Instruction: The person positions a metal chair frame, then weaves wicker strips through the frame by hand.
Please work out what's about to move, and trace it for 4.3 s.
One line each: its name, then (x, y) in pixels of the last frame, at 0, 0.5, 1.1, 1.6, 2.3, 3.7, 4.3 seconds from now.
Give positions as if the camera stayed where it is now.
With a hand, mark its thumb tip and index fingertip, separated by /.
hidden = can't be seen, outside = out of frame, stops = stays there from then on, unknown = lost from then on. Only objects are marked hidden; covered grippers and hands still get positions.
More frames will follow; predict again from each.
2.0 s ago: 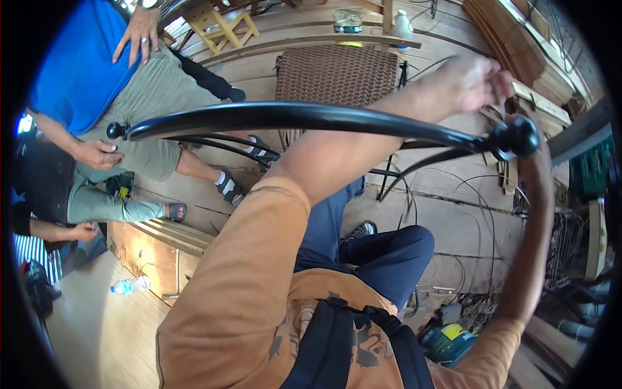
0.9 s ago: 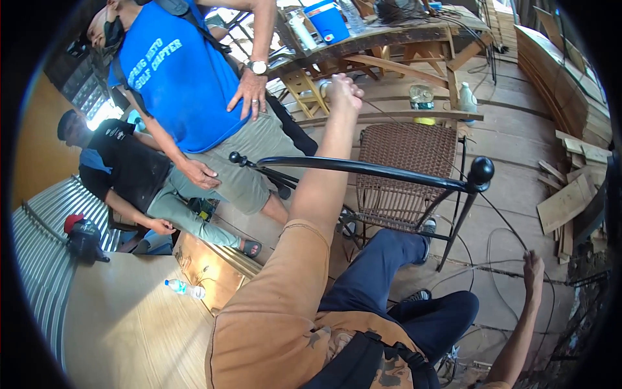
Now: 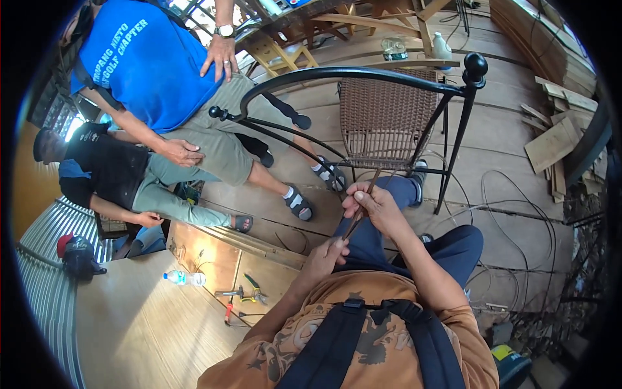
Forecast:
long brown wicker strip: (362, 206) (362, 214) (411, 241) (433, 212) (425, 228) (443, 210) (389, 169)
dark-handled scissors: hidden (458, 320) (458, 320) (455, 323) (426, 271) (485, 308) (467, 329)
left hand: (338, 241)/(344, 247) (356, 222)/(363, 216) (409, 243)/(413, 244) (432, 215)/(432, 214) (419, 230)/(424, 236) (421, 232)/(430, 229) (373, 171)/(372, 163)
right hand: (357, 192)/(349, 193) (493, 282)/(500, 277) (460, 306)/(458, 307) (463, 313)/(464, 316) (424, 263)/(427, 252) (485, 303)/(480, 313) (392, 375)/(390, 382)

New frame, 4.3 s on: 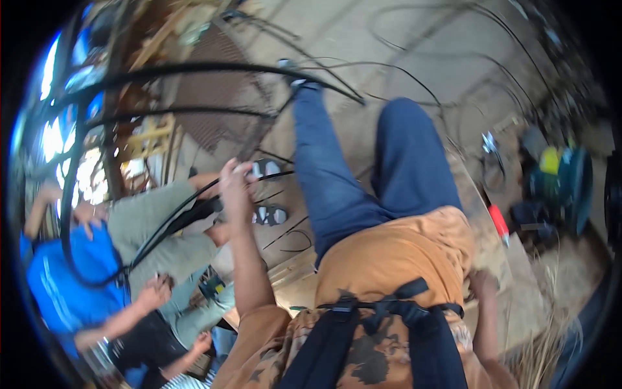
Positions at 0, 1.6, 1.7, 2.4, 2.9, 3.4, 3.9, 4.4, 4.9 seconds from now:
long brown wicker strip: (255, 144) (238, 187) (238, 179) (240, 126) (243, 127) (234, 113) (249, 114) (243, 107) (237, 124)
small metal weaving tool: hidden (235, 100) (239, 97) (251, 100) (254, 102) (229, 83) (250, 102) (260, 91) (263, 101)
left hand: (243, 167)/(239, 158) (238, 209)/(239, 204) (230, 195)/(231, 190) (237, 133)/(238, 133) (239, 129)/(241, 128) (226, 118)/(225, 115) (249, 121)/(248, 123) (235, 125)/(244, 129) (233, 138)/(241, 145)
right hand: (468, 275)/(473, 280) (237, 84)/(242, 83) (239, 87)/(245, 85) (249, 101)/(259, 93) (257, 103)/(263, 95) (237, 86)/(248, 74) (261, 105)/(267, 94) (257, 88)/(268, 78) (258, 100)/(269, 91)

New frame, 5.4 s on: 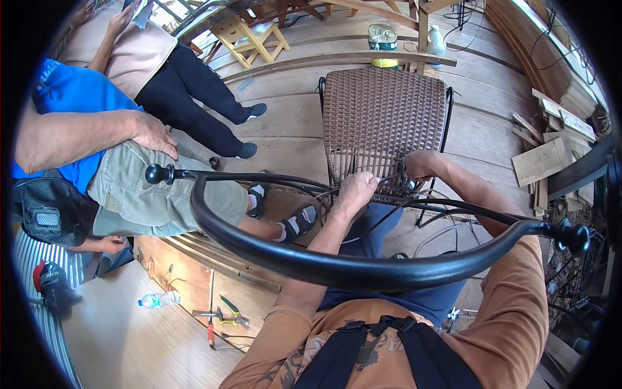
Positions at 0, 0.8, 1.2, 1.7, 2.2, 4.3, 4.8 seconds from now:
long brown wicker strip: (387, 179) (394, 174) (398, 177) (397, 166) (426, 242) (488, 198) (432, 183)
small metal weaving tool: (409, 181) (414, 179) (413, 169) (456, 163) hidden hidden hidden
left hand: (376, 178)/(371, 184) (385, 170)/(379, 174) (394, 174)/(388, 173) (392, 166)/(385, 167) (413, 253)/(414, 247) (394, 179)/(371, 170) (388, 175)/(385, 172)
right hand: (417, 177)/(424, 176) (418, 175)/(427, 179) (419, 180)/(421, 174) (467, 169)/(468, 168) (461, 338)/(454, 342) (555, 202)/(554, 200) (455, 172)/(459, 169)

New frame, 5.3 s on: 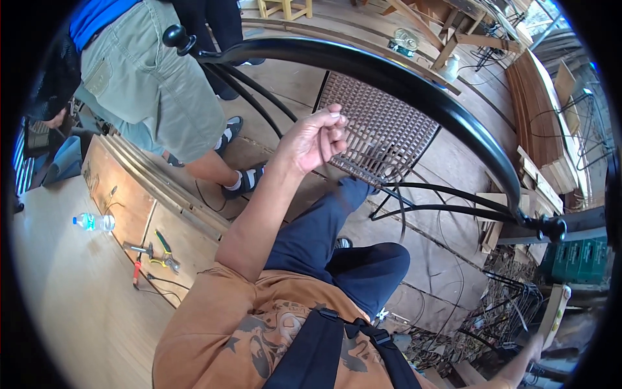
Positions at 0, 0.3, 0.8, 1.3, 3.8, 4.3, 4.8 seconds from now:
long brown wicker strip: (330, 175) (319, 217) (364, 181) (361, 174) (417, 192) (445, 240) (407, 191)
left hand: (334, 114)/(335, 109) (320, 136)/(321, 124) (313, 160)/(318, 144) (324, 145)/(335, 136) (337, 82)/(328, 78) (336, 102)/(334, 106) (348, 101)/(349, 94)
right hand: (541, 318)/(541, 316) (422, 175)/(425, 174) (528, 323)/(530, 326) (404, 174)/(404, 179) (440, 199)/(444, 193) (520, 302)/(520, 300) (404, 170)/(405, 173)

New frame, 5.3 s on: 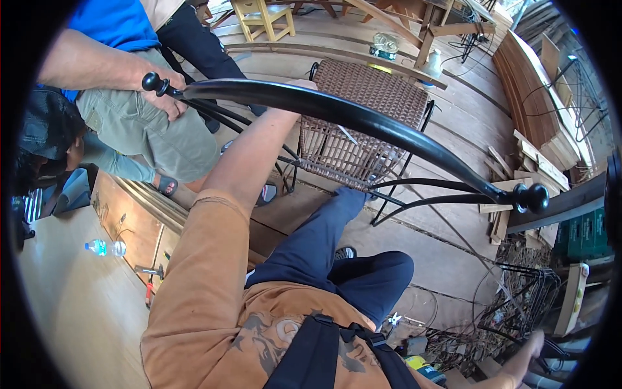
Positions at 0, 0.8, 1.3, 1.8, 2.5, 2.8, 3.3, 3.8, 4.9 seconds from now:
long brown wicker strip: (457, 236) (448, 217) (437, 219) (392, 163) (449, 218) (443, 227) (405, 215) (418, 233) (416, 241)
left hand: (309, 100)/(309, 98) (306, 110)/(303, 102) (324, 72)/(324, 74) (392, 136)/(391, 132) (355, 159)/(351, 159) (346, 168)/(346, 163) (343, 184)/(343, 169) (349, 180)/(350, 164) (358, 188)/(359, 175)
right hand: (533, 321)/(533, 326) (497, 233)/(499, 233) (472, 251)/(477, 245) (408, 191)/(409, 195) (528, 281)/(526, 288) (533, 295)/(535, 299) (403, 187)/(402, 185) (400, 168)/(402, 177) (388, 187)/(381, 187)

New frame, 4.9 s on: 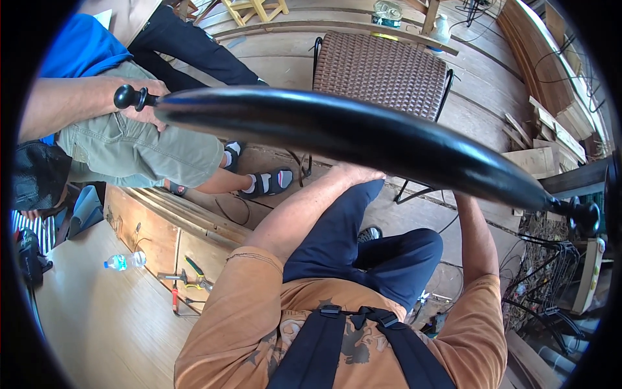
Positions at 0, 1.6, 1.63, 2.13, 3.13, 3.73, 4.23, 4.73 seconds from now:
black metal chair with brown woven seat: (374, 112) (370, 140) (371, 140) (369, 142) (368, 145) (377, 145) (375, 146) (379, 150)
long brown wicker strip: (447, 224) (395, 170) (395, 167) (383, 174) (379, 180) (383, 182) (371, 206) (361, 200)
left hand: (383, 169)/(382, 155) (322, 182)/(338, 162) (324, 183)/(341, 164) (325, 185)/(342, 170) (341, 194)/(357, 178) (351, 199)/(364, 181) (348, 205)/(364, 191) (350, 210)/(366, 195)
right hand: (414, 166)/(406, 166) (397, 189)/(385, 183) (395, 184)/(380, 177) (391, 171)/(376, 183) (399, 168)/(382, 189) (394, 174)/(386, 190) (384, 208)/(379, 207) (376, 198)/(373, 204)

